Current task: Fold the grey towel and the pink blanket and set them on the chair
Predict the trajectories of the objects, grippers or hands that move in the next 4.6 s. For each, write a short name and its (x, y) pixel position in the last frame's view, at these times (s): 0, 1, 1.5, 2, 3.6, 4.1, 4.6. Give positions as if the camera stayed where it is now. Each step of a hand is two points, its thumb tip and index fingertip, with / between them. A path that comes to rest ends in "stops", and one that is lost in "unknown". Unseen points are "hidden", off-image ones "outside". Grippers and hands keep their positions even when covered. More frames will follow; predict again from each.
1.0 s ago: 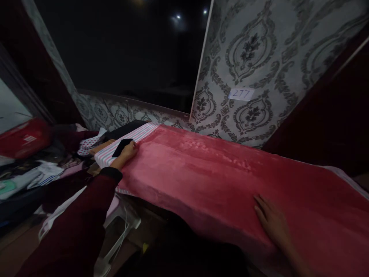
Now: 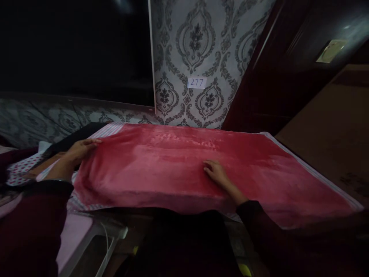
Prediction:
pink fleece blanket: (199, 169) (196, 170) (200, 172) (208, 174) (206, 149) (197, 159) (190, 155)
left hand: (100, 146)/(100, 143) (80, 123)/(82, 113) (80, 112)/(84, 103) (84, 117)/(93, 116) (83, 65)/(82, 63) unknown
right hand: (205, 168)/(202, 163) (184, 164)/(185, 153) (194, 155)/(190, 155) (209, 147)/(207, 149) (229, 95)/(227, 100) (198, 129)/(197, 130) (193, 134)/(193, 136)

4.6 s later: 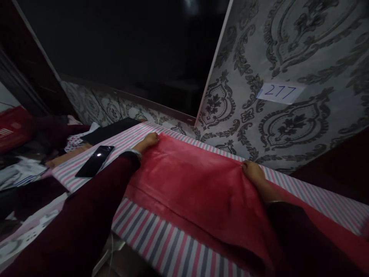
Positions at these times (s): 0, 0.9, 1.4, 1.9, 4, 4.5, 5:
pink fleece blanket: (231, 200) (287, 242) (288, 236) (286, 236) (270, 234) (211, 204) (197, 178)
left hand: (164, 138)/(160, 138) (134, 169)/(127, 169) (129, 173)/(125, 174) (127, 173)/(126, 171) (125, 171)/(117, 173) (122, 173)/(119, 174) (110, 155)/(110, 153)
right hand: (242, 164)/(240, 166) (267, 246)/(250, 227) (250, 257)/(242, 238) (257, 257)/(244, 246) (214, 225)/(203, 212) (198, 161)/(198, 156) (189, 137)/(188, 138)

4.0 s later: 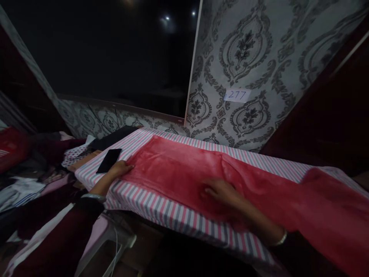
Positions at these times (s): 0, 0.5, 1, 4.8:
pink fleece blanket: (239, 185) (203, 180) (191, 163) (221, 172)
left hand: (134, 165)/(128, 168) (132, 168)/(130, 169) (121, 155)/(120, 154) (223, 156)/(217, 154)
right hand: (205, 189)/(197, 183) (190, 152)/(190, 149) (181, 135)/(181, 136) (318, 174)/(307, 174)

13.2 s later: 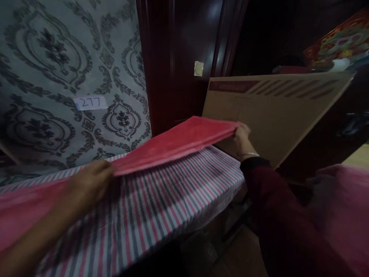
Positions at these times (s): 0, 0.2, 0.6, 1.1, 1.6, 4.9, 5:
pink fleece blanket: (112, 168) (110, 188) (119, 187) (133, 179) (148, 177) (138, 191) (138, 191)
left hand: (110, 174)/(115, 173) (135, 204)/(143, 204) (138, 210)/(145, 208) (162, 184)/(166, 173) (170, 158)/(170, 153) outside/(52, 257) outside/(54, 258)

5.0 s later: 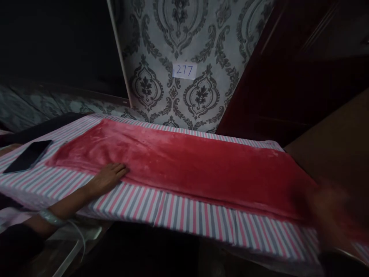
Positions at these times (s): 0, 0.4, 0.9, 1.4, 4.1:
pink fleece blanket: (187, 165) (188, 167) (181, 165) (174, 165) (174, 165)
left hand: (117, 174)/(130, 172) (117, 176)/(129, 172) (121, 178)/(130, 174) (99, 173)/(107, 169) unknown
right hand: (295, 174)/(294, 169) (207, 142)/(205, 138) (207, 141)/(207, 141) (145, 185)/(140, 179) (125, 180)/(123, 174)

